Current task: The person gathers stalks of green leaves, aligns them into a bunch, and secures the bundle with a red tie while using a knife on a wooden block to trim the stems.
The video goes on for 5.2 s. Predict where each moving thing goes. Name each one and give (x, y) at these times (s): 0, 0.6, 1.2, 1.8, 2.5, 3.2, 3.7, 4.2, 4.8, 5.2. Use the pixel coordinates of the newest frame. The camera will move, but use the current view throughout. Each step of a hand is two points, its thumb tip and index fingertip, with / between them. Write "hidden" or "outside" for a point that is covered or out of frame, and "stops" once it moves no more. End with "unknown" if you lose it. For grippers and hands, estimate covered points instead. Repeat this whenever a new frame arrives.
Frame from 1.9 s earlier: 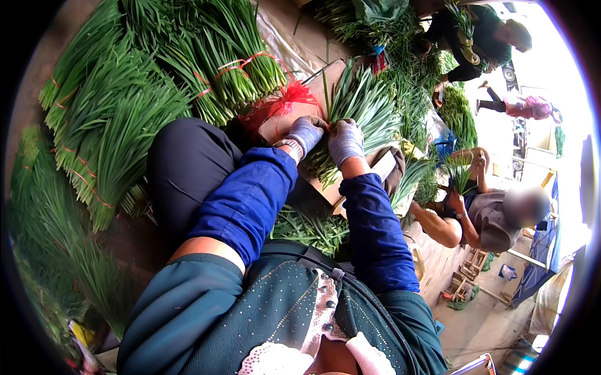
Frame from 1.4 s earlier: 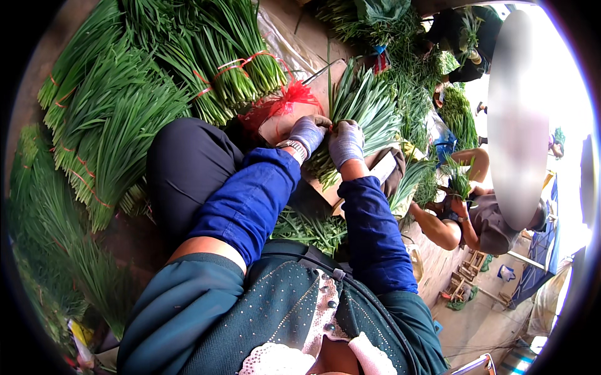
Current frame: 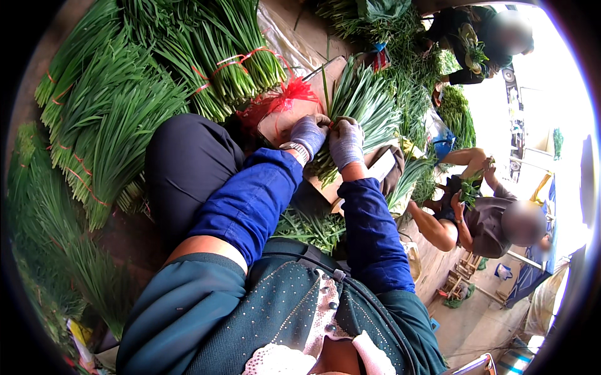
left hand: (326, 126)/(326, 124) (323, 127)/(323, 126) (323, 127)/(322, 125) (326, 129)/(324, 127) (323, 131)/(324, 129) (323, 126)/(323, 125) (324, 126)/(322, 126) (324, 123)/(321, 124) (320, 126)/(318, 123) (315, 122)/(314, 119)
right hand: (336, 129)/(337, 127) (335, 129)/(337, 128) (334, 128)/(335, 128) (332, 128)/(334, 128) (330, 128)/(330, 126) (330, 130)/(331, 128) (331, 129)/(332, 125) (336, 119)/(350, 101) (383, 161)/(392, 148) (368, 183)/(371, 181)

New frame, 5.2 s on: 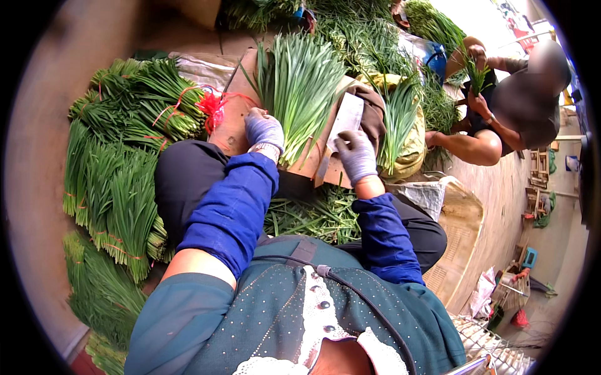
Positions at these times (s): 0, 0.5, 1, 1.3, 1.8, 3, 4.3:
bunch of long green leaves: (298, 94) (301, 96) (298, 93) (297, 92) (297, 91) (286, 84) (288, 85)
red plastic tie: hidden hidden (316, 153) (304, 131) (302, 126) hidden (277, 113)
left hand: (263, 115)/(261, 113) (267, 115)/(265, 114) (268, 114)/(267, 114) (267, 116)/(266, 114) (268, 115)/(267, 113) (274, 115)/(272, 115) (273, 116)/(274, 109)
right hand: (338, 139)/(341, 136) (318, 141)/(322, 140) (321, 135)/(318, 131) (312, 138)/(312, 130) (304, 134)/(306, 131) (274, 113)/(274, 106) (274, 112)/(275, 109)

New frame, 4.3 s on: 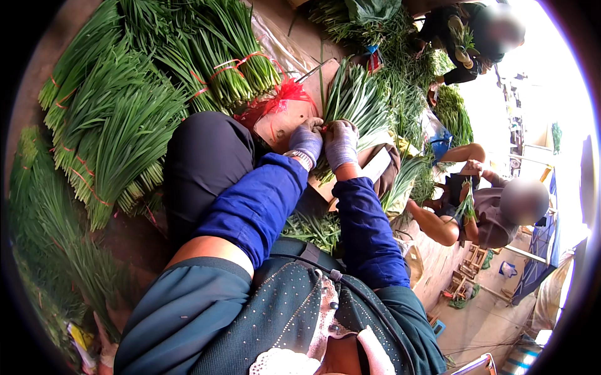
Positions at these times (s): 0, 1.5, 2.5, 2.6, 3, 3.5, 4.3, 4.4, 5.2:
left hand: (316, 128)/(320, 123) (321, 129)/(321, 127) (317, 131)/(319, 127) (316, 130)/(320, 126) (316, 131)/(319, 128) (318, 127)/(318, 124) (321, 130)/(322, 127) (319, 131)/(320, 128) (327, 162)/(309, 118)
right hand: (327, 130)/(329, 128) (329, 131)/(330, 126) (328, 130)/(331, 127) (329, 130)/(332, 126) (329, 130)/(332, 126) (327, 130)/(330, 126) (325, 137)/(326, 131) (325, 138)/(327, 132) (338, 145)/(339, 145)

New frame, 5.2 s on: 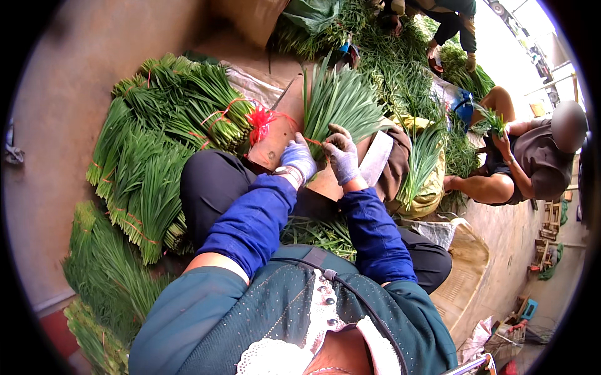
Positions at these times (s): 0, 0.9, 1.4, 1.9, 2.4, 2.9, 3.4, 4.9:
bunch of long green leaves: (333, 114) (333, 117) (329, 116) (359, 96) (341, 122) (331, 142) (348, 130) (342, 125)
red plastic tie: (315, 142) (321, 148) (314, 136) (342, 156) (332, 153) (322, 150) (314, 148) (316, 145)
left hand: (325, 165)/(296, 133) (323, 164)/(298, 130) (325, 147)/(306, 139) (340, 173)/(334, 131) (316, 173)/(319, 138) (311, 170)/(309, 126) (308, 166)/(306, 118) (311, 158)/(307, 123)
right hand: (326, 145)/(327, 146) (357, 148)/(355, 149) (329, 145)/(318, 151) (341, 166)/(340, 150) (340, 162)/(348, 144) (328, 157)/(333, 143) (323, 171)/(323, 172) (319, 143)/(320, 148)

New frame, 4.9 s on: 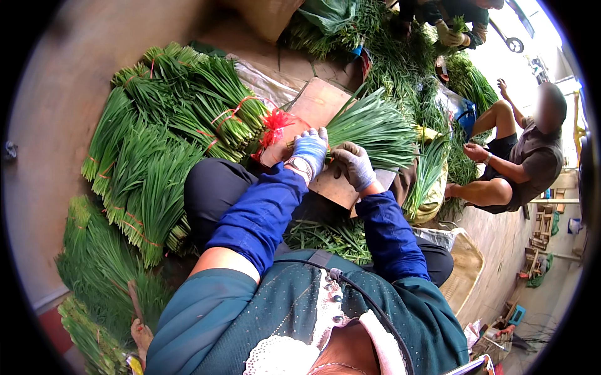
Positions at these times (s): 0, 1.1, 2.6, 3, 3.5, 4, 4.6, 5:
red plastic tie: (330, 153) hidden (336, 154) (330, 146) (330, 145) (341, 148) hidden hidden
left hand: (322, 165)/(320, 128) (332, 153)/(332, 142) (329, 156)/(332, 134) (324, 154)/(320, 126) (322, 158)/(322, 120) (336, 149)/(337, 143) (335, 150)/(335, 150) (336, 153)/(334, 153)
right hand: (335, 152)/(335, 157) (342, 153)/(339, 152) (341, 154)/(340, 154) (339, 140)/(339, 144) (342, 144)/(340, 147) (344, 147)/(342, 146) (348, 149)/(346, 148) (348, 153)/(348, 153)

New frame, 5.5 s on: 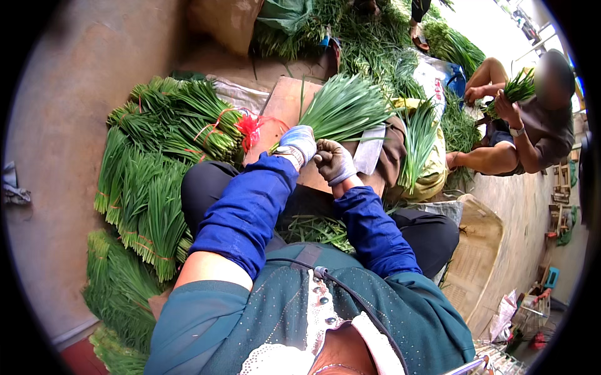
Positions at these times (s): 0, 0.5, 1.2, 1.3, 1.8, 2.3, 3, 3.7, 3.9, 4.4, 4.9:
bunch of long green leaves: (333, 114) (335, 113) (332, 112) (334, 110) (332, 110) (330, 104) (344, 112) (324, 118) (319, 101) (268, 110) (247, 109)
red plastic tie: hidden (312, 144) (311, 148) (313, 148) (313, 145) (313, 149) (312, 155) (293, 131) (287, 124) (272, 105) (260, 110)
left hand: (311, 142)/(309, 141) (308, 147)/(303, 125) (307, 154)/(293, 118) (307, 153)/(294, 116) (312, 153)/(293, 114) (300, 149)/(285, 115) (319, 163)/(318, 145) (311, 140)/(308, 119) (306, 136)/(304, 116) (246, 111)/(268, 100) (225, 110)/(246, 99)
right hand: (317, 144)/(317, 147) (329, 141)/(330, 142) (317, 155)/(316, 156) (325, 146)/(322, 149) (321, 147)/(319, 147) (300, 131)/(297, 136) (341, 142)/(322, 134) (329, 159)/(329, 140) (342, 130)/(338, 97) (412, 145)/(396, 133) (330, 160)/(327, 155)

